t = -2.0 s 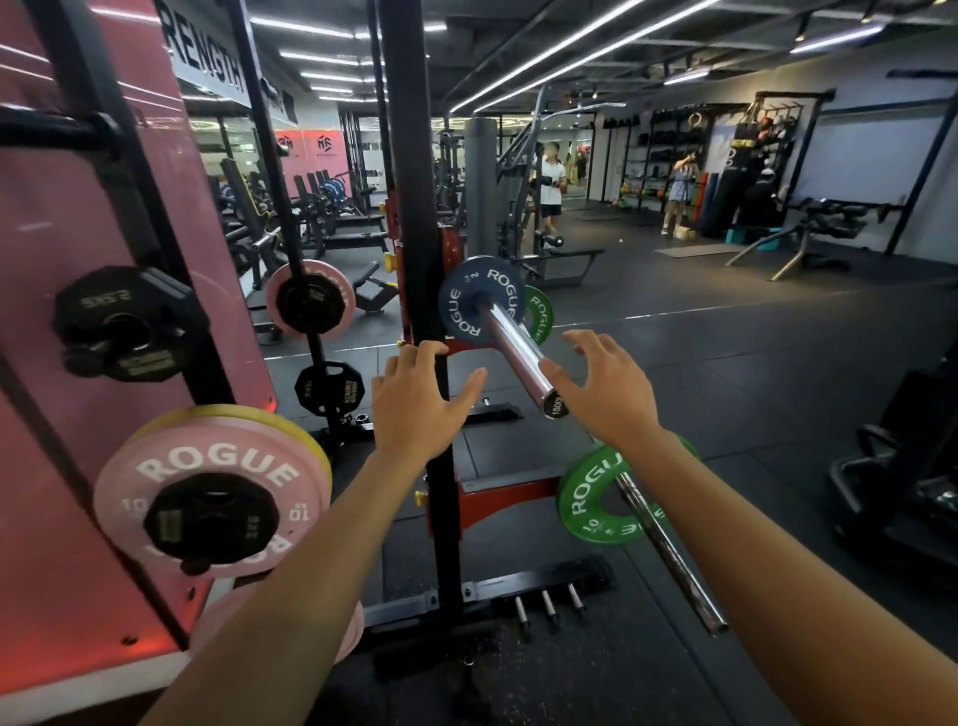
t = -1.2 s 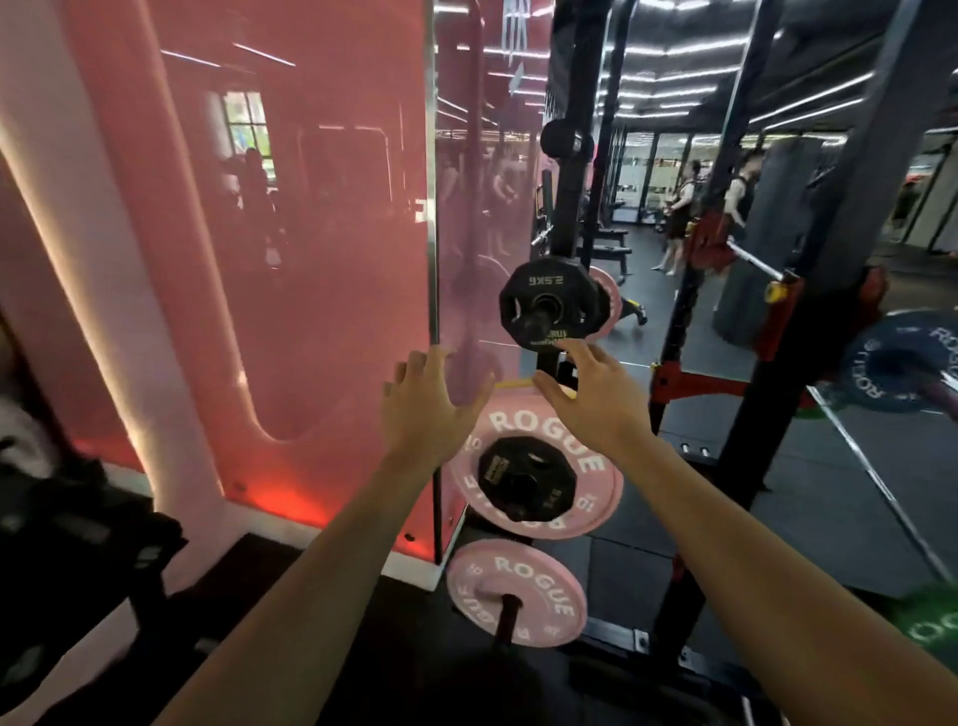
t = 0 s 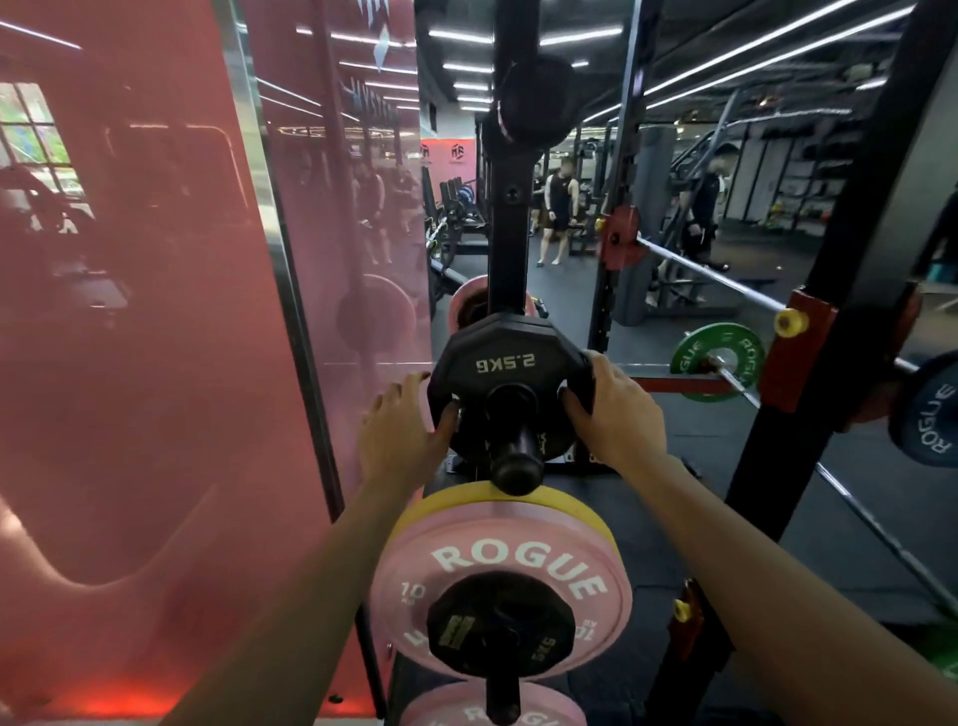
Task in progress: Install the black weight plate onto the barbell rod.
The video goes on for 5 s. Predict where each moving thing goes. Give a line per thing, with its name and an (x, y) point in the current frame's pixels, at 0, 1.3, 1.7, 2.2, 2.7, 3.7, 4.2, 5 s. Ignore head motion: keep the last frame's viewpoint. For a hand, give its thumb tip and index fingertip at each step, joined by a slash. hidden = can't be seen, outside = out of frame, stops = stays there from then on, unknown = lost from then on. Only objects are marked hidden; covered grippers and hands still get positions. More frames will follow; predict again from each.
black 2.5 kg weight plate: (510, 392) (704, 662) outside outside outside outside outside outside
left hand: (456, 399)/(428, 381) (587, 647)/(558, 594) outside/(936, 679) outside outside outside outside outside
right hand: (566, 384)/(584, 355) (878, 689)/(911, 660) outside outside outside outside outside outside

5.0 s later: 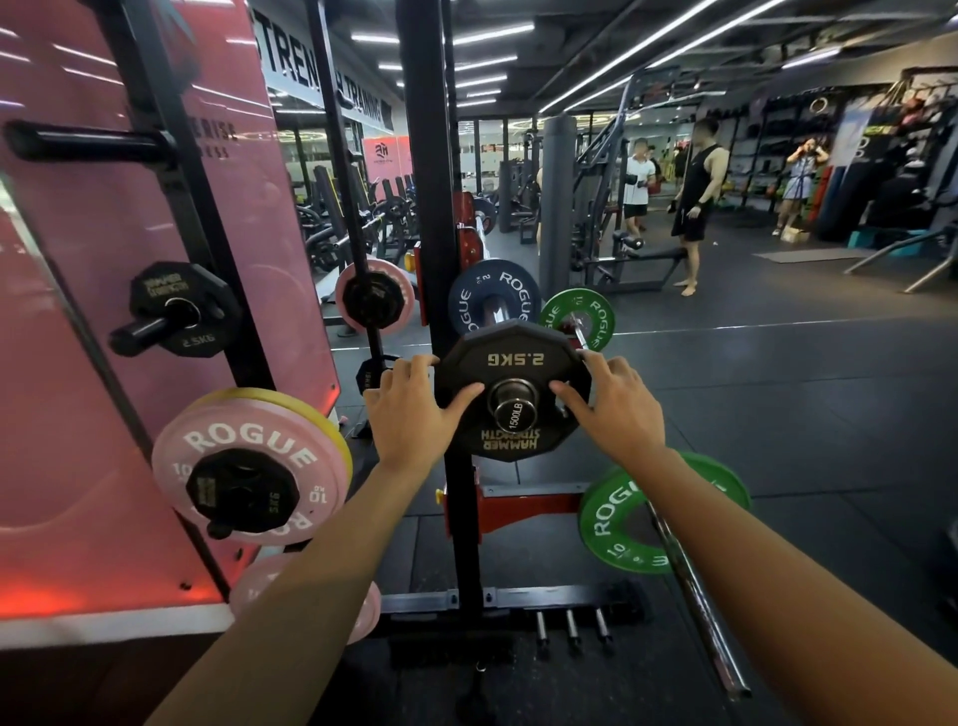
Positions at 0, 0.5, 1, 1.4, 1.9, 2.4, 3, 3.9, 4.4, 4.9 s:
black 2.5 kg weight plate: (512, 394) (503, 354) (500, 318) (500, 313) stops
left hand: (478, 383)/(433, 366) (474, 341)/(437, 334) (472, 303)/(441, 297) (473, 297)/(440, 287) (472, 323)/(439, 320) (454, 367)/(427, 346) (11, 449)/outside (50, 353)/(38, 345) (122, 313)/(118, 306) (141, 310)/(147, 314)
right hand: (556, 382)/(582, 354) (539, 341)/(560, 325) (523, 302)/(543, 287) (521, 297)/(544, 284) (533, 320)/(550, 303) (523, 352)/(544, 329) (93, 412)/(142, 365) (145, 315)/(178, 299) (197, 302)/(222, 282) (206, 298)/(219, 286)

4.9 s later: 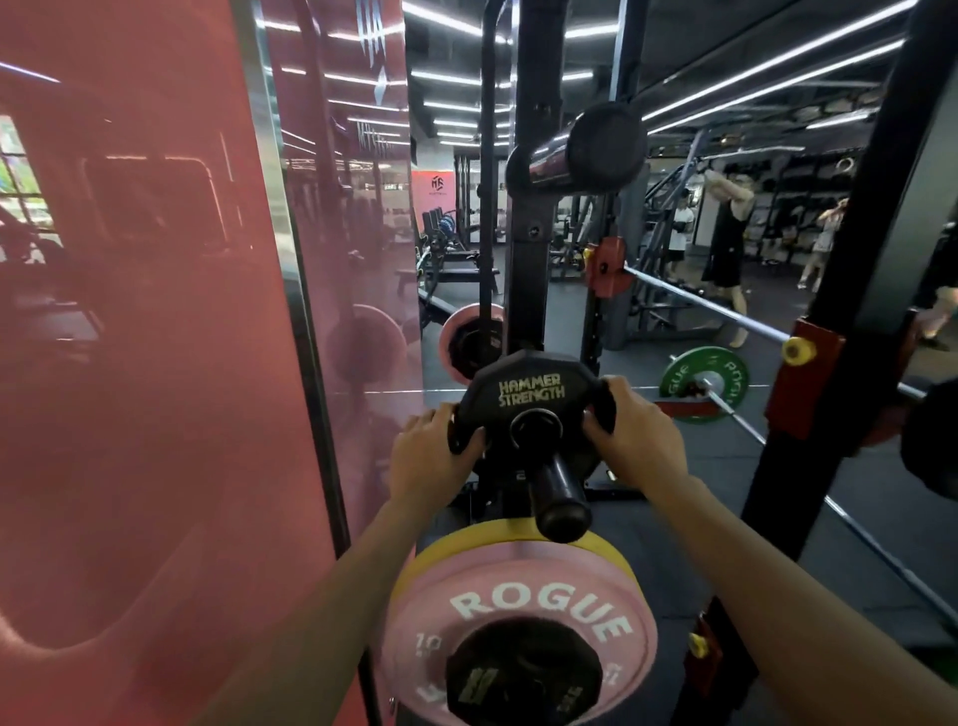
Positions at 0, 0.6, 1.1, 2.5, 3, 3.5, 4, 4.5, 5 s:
black 2.5 kg weight plate: (533, 419) (554, 507) (621, 678) outside outside outside outside outside outside
left hand: (480, 426)/(460, 424) (478, 522)/(457, 528) outside/(489, 710) unknown
right hand: (588, 413)/(603, 392) (635, 480)/(651, 455) (776, 689)/(792, 634) unknown

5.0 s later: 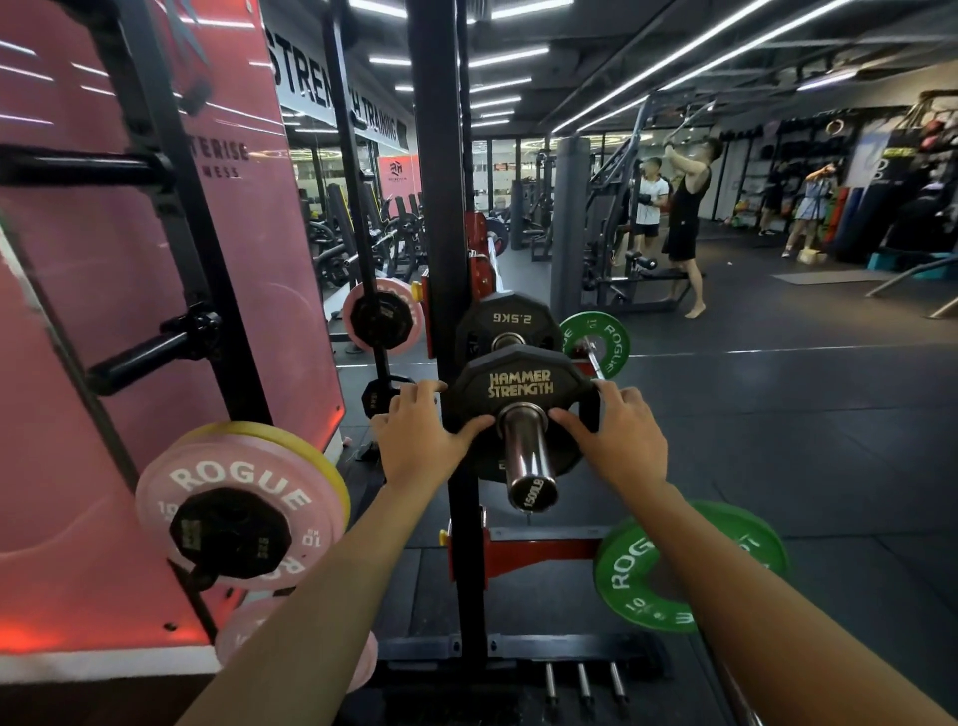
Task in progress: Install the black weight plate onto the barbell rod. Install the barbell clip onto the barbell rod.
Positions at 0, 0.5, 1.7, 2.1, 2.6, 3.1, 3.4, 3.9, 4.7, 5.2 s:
black 2.5 kg weight plate: (519, 415) (514, 361) (511, 349) stops
black barbell clip: (190, 335) (190, 335) (190, 335) (190, 335) (190, 335) (190, 335) (190, 335) (190, 335) (196, 335) (164, 352)
left hand: (492, 414)/(442, 389) (488, 353)/(446, 336) (473, 385)/(446, 362) (420, 443)/(395, 412) outside outside outside (71, 387)/(56, 364) (181, 353)/(174, 317) (151, 365)/(145, 336)
right hand: (556, 409)/(593, 388) (537, 353)/(571, 339) (553, 389)/(582, 361) (531, 424)/(564, 385) (36, 533)/(114, 465) outside (11, 419)/(59, 381) (152, 359)/(169, 333) (197, 358)/(206, 318) (160, 370)/(174, 328)

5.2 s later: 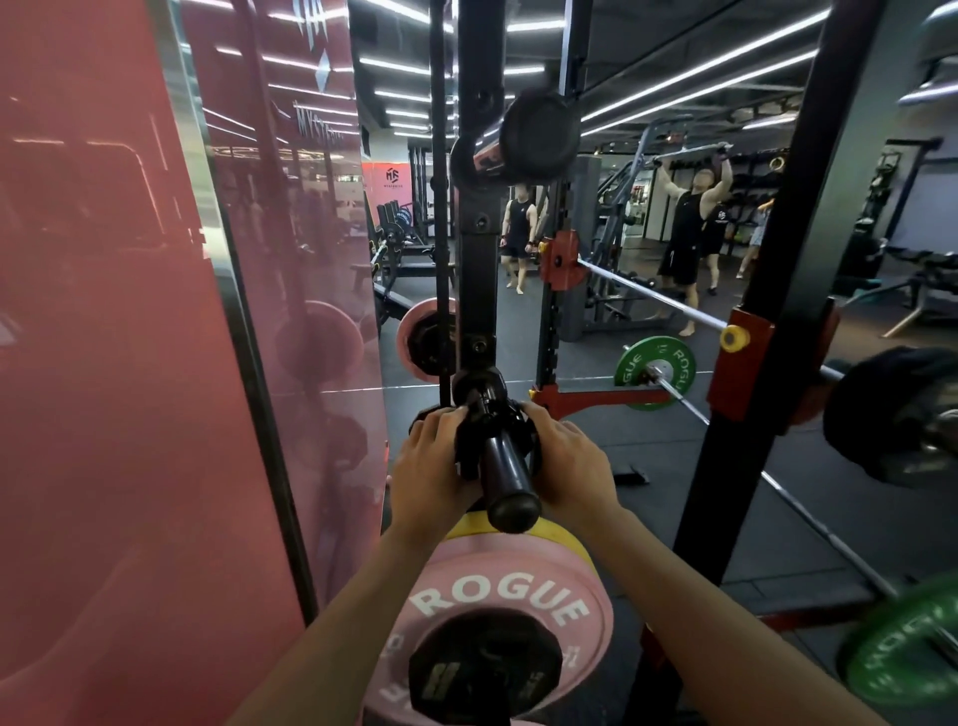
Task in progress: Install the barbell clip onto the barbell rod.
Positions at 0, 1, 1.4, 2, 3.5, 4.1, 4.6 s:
black barbell clip: (495, 439) (776, 660) outside outside outside outside outside
left hand: (487, 462)/(469, 416) outside/(747, 568) outside outside outside outside outside
right hand: (508, 469)/(519, 403) outside/(850, 591) outside outside outside outside outside

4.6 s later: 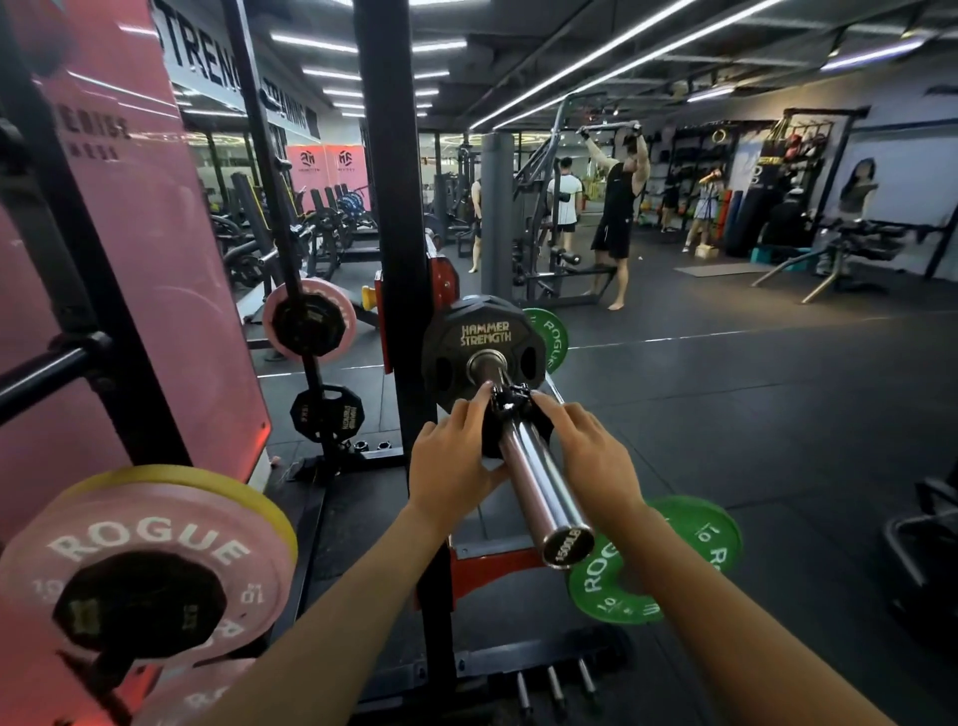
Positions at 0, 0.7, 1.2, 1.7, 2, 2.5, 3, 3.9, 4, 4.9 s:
black barbell clip: (513, 416) (494, 371) (495, 369) (498, 365) (495, 365) (497, 368) (494, 366) (493, 369) (492, 369) (490, 378)
left hand: (524, 459)/(482, 385) (485, 395)/(466, 361) (486, 385)/(468, 347) (488, 389)/(485, 326) (489, 389)/(482, 327) (491, 391)/(486, 338) (484, 393)/(476, 343) (487, 390)/(476, 348) (488, 392)/(475, 348) (518, 487)/(494, 403)
right hand: (546, 458)/(538, 394) (514, 407)/(515, 350) (514, 400)/(512, 345) (511, 394)/(518, 324) (510, 395)/(507, 321) (511, 396)/(516, 343) (503, 396)/(511, 342) (505, 386)/(508, 348) (507, 398)/(508, 347) (574, 466)/(556, 391)

